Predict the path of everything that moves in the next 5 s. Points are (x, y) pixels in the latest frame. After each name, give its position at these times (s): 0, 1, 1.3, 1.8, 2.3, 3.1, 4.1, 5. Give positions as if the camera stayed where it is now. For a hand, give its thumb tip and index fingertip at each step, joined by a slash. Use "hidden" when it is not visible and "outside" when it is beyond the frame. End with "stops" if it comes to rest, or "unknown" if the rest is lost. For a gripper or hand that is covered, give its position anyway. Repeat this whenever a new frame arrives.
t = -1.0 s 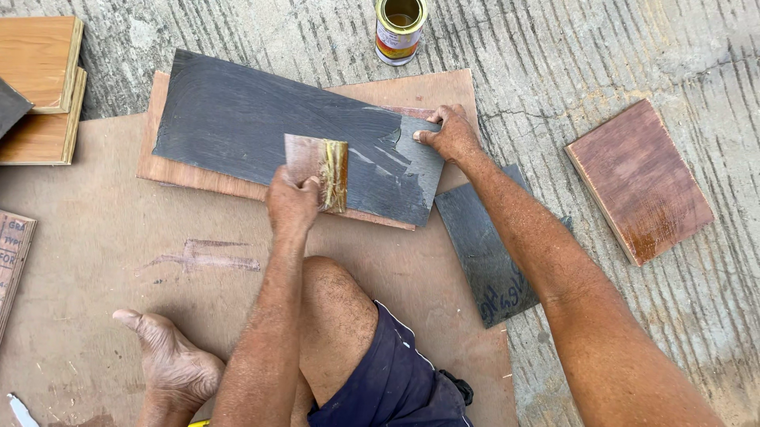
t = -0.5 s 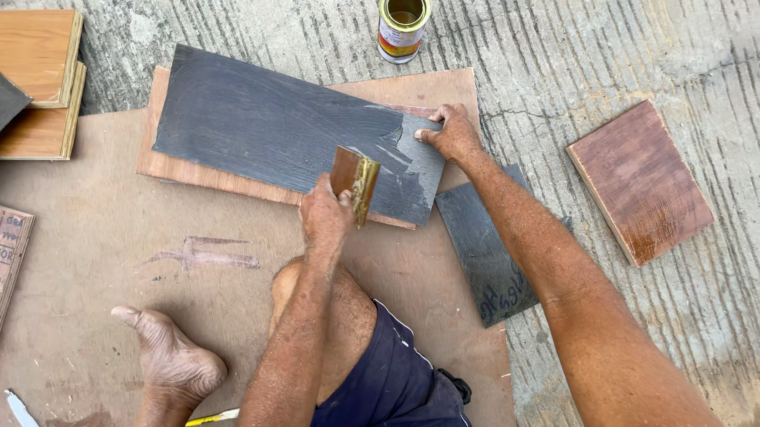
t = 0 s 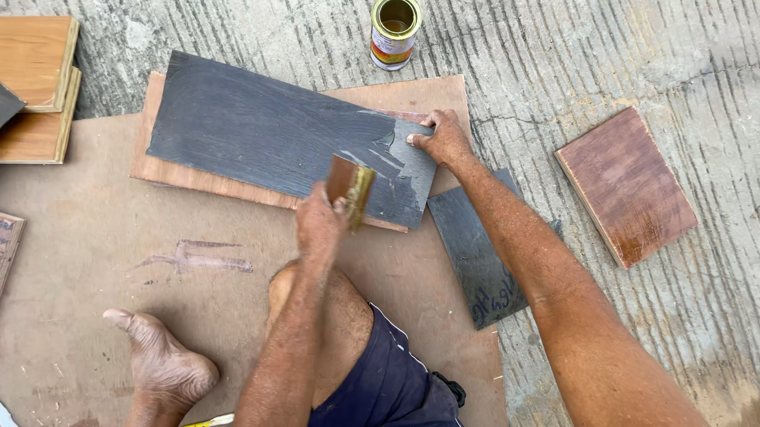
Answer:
flat glue spreader: (349, 191) (355, 128) (385, 142) (337, 165) (362, 177) (401, 187) (158, 154) (365, 144)
long dark gray laminate sheet: (291, 138) (289, 137) (289, 137) (291, 139) (289, 138) (294, 140) (328, 141) (297, 138)
left hand: (341, 202)/(327, 187) (344, 132)/(333, 119) (362, 149)/(367, 146) (331, 177)/(330, 177) (352, 191)/(355, 186) (388, 191)/(381, 181) (157, 159)/(147, 160) (357, 150)/(344, 139)
right hand: (407, 142)/(424, 125) (408, 139)/(424, 121) (408, 138)/(422, 122) (407, 140)/(421, 124) (407, 141)/(423, 125) (414, 139)/(429, 124) (428, 140)/(441, 123) (416, 136)/(428, 118)

